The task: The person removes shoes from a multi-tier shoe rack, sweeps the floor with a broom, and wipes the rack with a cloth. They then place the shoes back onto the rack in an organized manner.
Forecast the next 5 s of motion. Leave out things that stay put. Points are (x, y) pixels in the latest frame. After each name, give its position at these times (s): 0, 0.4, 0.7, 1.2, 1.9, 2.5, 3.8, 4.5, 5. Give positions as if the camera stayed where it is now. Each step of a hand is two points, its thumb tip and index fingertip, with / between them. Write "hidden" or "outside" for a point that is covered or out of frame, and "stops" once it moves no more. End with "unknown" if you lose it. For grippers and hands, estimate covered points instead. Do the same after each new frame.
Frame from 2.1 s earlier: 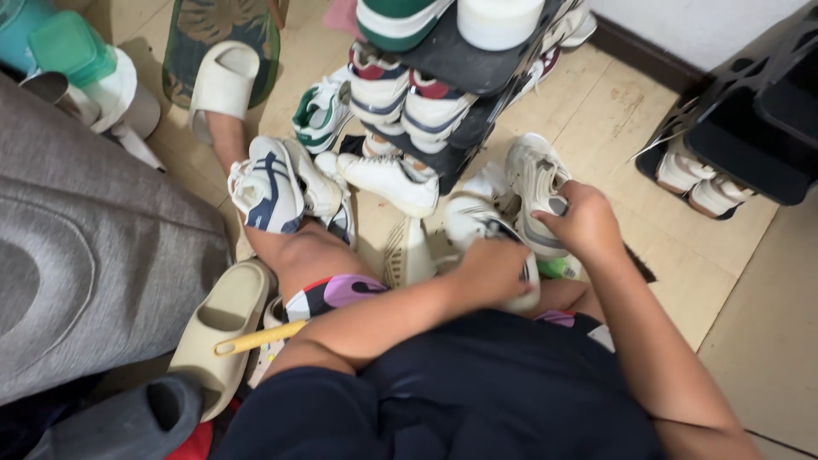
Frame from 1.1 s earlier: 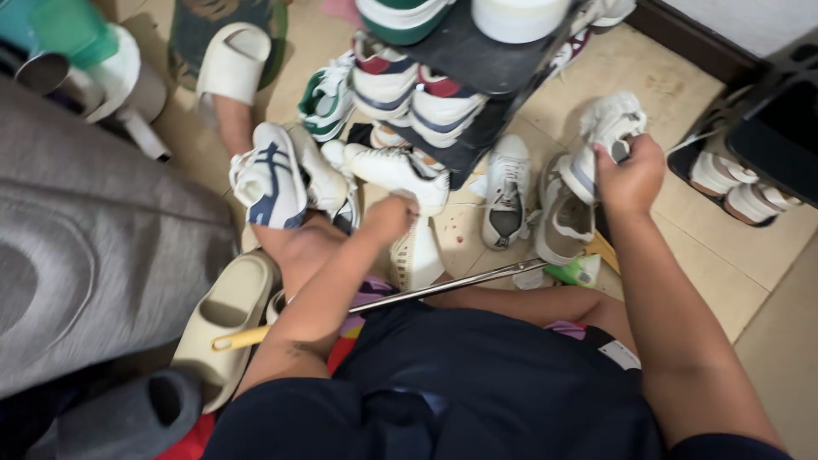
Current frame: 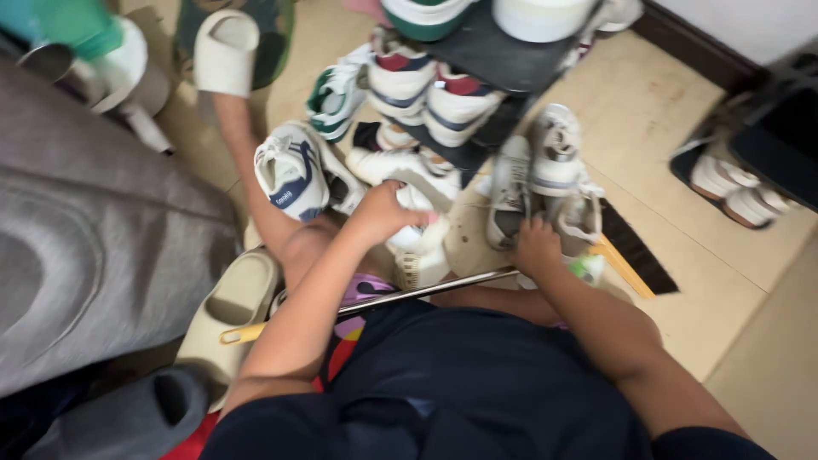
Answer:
white sneaker with black-striped heel: (509, 192) (508, 217) (612, 229) outside (706, 264) (806, 250) outside outside outside
white sneaker with black-striped heel: (419, 220) (465, 244) (525, 207) (601, 155) (591, 188) (686, 198) (807, 138) (783, 159) (783, 159)
left hand: (431, 218)/(404, 188) (446, 300)/(451, 235) (493, 242)/(492, 191) (583, 181)/(575, 148) (560, 193)/(568, 176) (588, 250)/(622, 245) (739, 192)/(750, 184) (487, 220)/(496, 209) (318, 202)/(286, 171)
right hand: (504, 253)/(524, 233) (498, 253)/(497, 234) (649, 220)/(641, 209) (783, 277)/(795, 270) (705, 263)/(710, 251) (673, 289)/(686, 303) (768, 208)/(774, 209) (531, 250)/(530, 233) (453, 215)/(440, 179)

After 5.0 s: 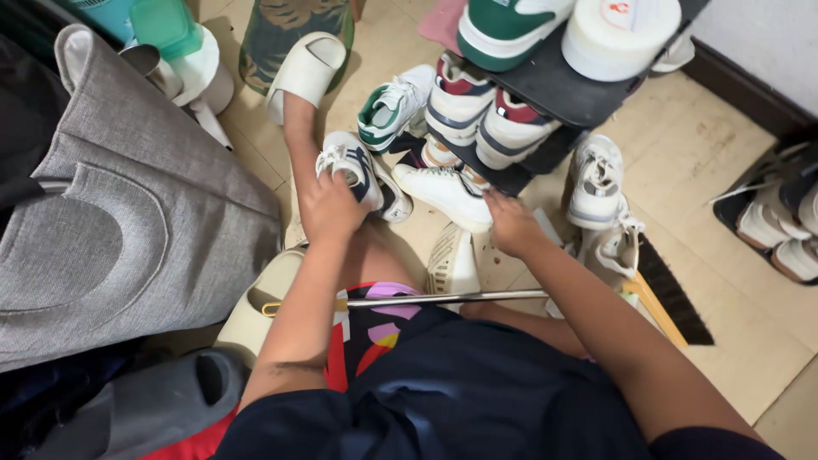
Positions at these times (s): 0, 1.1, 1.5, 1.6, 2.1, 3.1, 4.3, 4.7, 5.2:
white Fila sneaker: (445, 194) (524, 249) (510, 250) (508, 242) (500, 241) (704, 269) outside outside outside
white Fila sneaker: (390, 198) (390, 198) (366, 164) (373, 162) (378, 166) (569, 243) outside outside outside
white sneaker with navy stripes: (350, 170) (459, 209) (438, 216) stops
left hand: (371, 204)/(345, 173) (481, 262)/(480, 229) (407, 186)/(410, 171) (397, 192)/(399, 177) (412, 190)/(402, 177) (556, 231)/(561, 224) outside outside outside
right hand: (498, 228)/(488, 193) (543, 285)/(543, 234) (519, 281)/(514, 227) (515, 276)/(511, 219) (507, 274)/(507, 219) (731, 278)/(718, 258) outside outside outside

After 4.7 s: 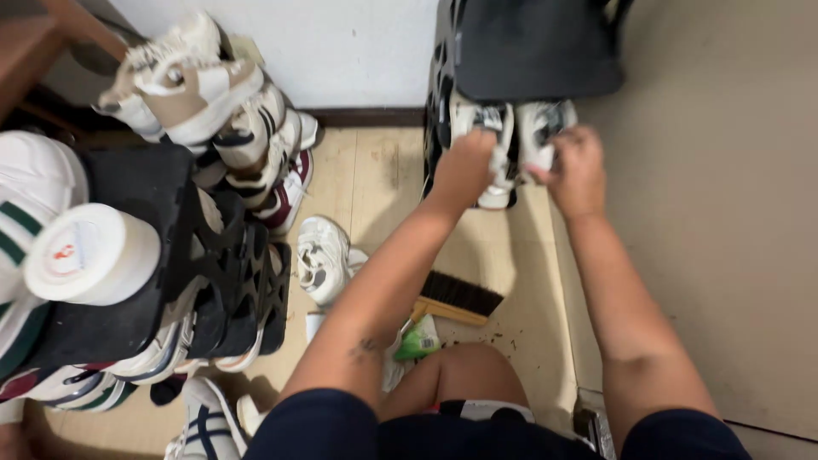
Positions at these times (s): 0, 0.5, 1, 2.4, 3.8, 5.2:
white Fila sneaker: (546, 132) (541, 122) (528, 137) stops
white sneaker with navy stripes: (207, 424) (207, 424) (207, 424) (295, 399) outside (301, 442)
left hand: (494, 172)/(492, 144) (491, 149)/(496, 140) (372, 289)/(362, 291) (322, 431)/(314, 393) outside (263, 444)/(264, 411)
right hand: (529, 168)/(558, 147) (529, 151)/(539, 150) (404, 288)/(414, 287) (345, 440)/(300, 382) outside/(184, 430) outside/(329, 439)

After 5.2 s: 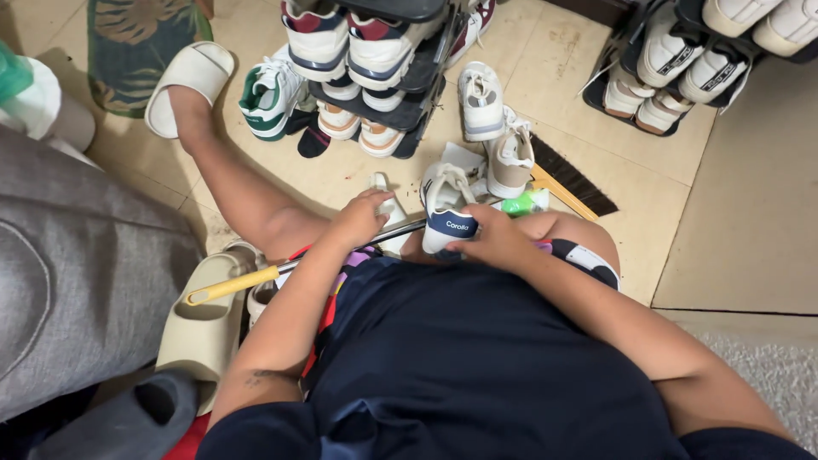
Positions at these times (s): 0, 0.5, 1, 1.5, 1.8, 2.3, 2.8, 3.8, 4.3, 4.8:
white sneaker with navy stripes: (447, 208) (441, 201) (424, 178) (424, 174) (423, 181) (418, 179) (419, 161) (434, 158) (419, 177) (419, 177)
chunky white and grey sneaker: (481, 101) (481, 101) (473, 89) (467, 128) (481, 142) (452, 177) (470, 183) (481, 168) (474, 162) (474, 162)
green and white sneaker: (272, 96) (272, 96) (272, 96) (272, 96) (272, 96) (272, 96) (272, 96) (272, 96) (272, 96) (225, 80)
left hand: (386, 217)/(394, 194) (432, 250)/(435, 184) (417, 226)/(415, 183) (419, 222)/(411, 184) (417, 226)/(410, 193) (419, 226)/(413, 200) (400, 204)/(401, 179) (422, 207)/(419, 183) (271, 146)/(271, 135) (268, 129)/(262, 120)
right hand: (450, 249)/(459, 223) (431, 225)/(438, 202) (459, 149)/(456, 110) (481, 161)/(484, 157) (494, 120)/(501, 123) (458, 173)/(467, 180) (489, 192)/(489, 189) (486, 178)/(490, 166) (348, 155)/(334, 135) (278, 138)/(251, 119)

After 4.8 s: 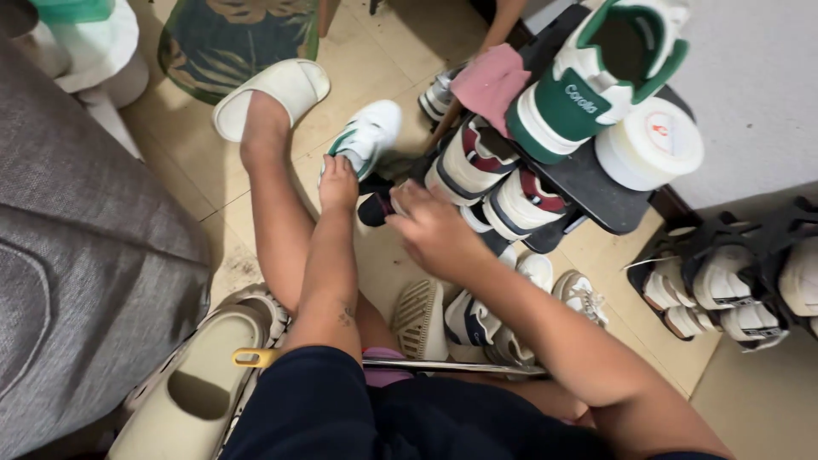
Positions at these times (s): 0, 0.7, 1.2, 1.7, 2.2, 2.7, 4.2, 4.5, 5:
green and white sneaker: (362, 141) (343, 175) (434, 193) (307, 106) (415, 140) (600, 209) outside outside outside
green and white sneaker: (594, 79) (658, 23) (705, 122) outside outside outside outside outside outside
black multi-tier shoe rack: (735, 275) (735, 275) (735, 275) (735, 275) (735, 275) (735, 275) (735, 275) (735, 275) (759, 310)
left hand: (349, 177)/(346, 165) (340, 192)/(309, 147) (422, 315)/(422, 188) (322, 159)/(306, 143) (398, 182)/(388, 137) (498, 231)/(495, 173) outside outside (754, 288)/(763, 247)
right hand: (405, 243)/(392, 215) (583, 92)/(690, 44) (739, 272)/(813, 147) (797, 225)/outside (771, 279)/outside outside outside outside outside

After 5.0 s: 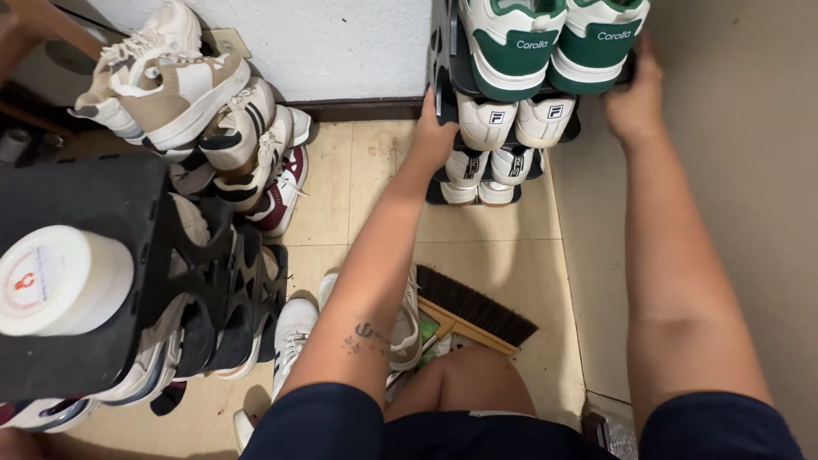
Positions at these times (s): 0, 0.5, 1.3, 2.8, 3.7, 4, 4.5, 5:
white sneaker with navy stripes: (294, 340) (294, 340) (294, 340) (152, 433) (22, 440) stops
chunky white and grey sneaker: (329, 289) (329, 289) (329, 289) (246, 416) (74, 403) stops
beige and white sneaker: (405, 326) (405, 326) (405, 326) (277, 437) (125, 438) stops
black multi-tier shoe rack: (518, 109) (523, 114) (500, 126) stops
black multi-tier shoe rack: (121, 294) (121, 294) (121, 294) (121, 294) (121, 294) (125, 290) (170, 276) (272, 220)
left hand: (453, 124)/(429, 86) (482, 113)/(452, 73) (374, 291)/(377, 276) (189, 428)/(183, 419) (65, 355)/(37, 340) (95, 349)/(96, 309) (128, 352)/(143, 313) (234, 295)/(242, 262)
right hand: (610, 83)/(638, 34) (626, 84)/(631, 60) (468, 264)/(472, 240) (298, 452)/(282, 414) (235, 330)/(230, 327) (248, 278)/(270, 266) (285, 274)/(292, 268) (361, 244)/(359, 238)

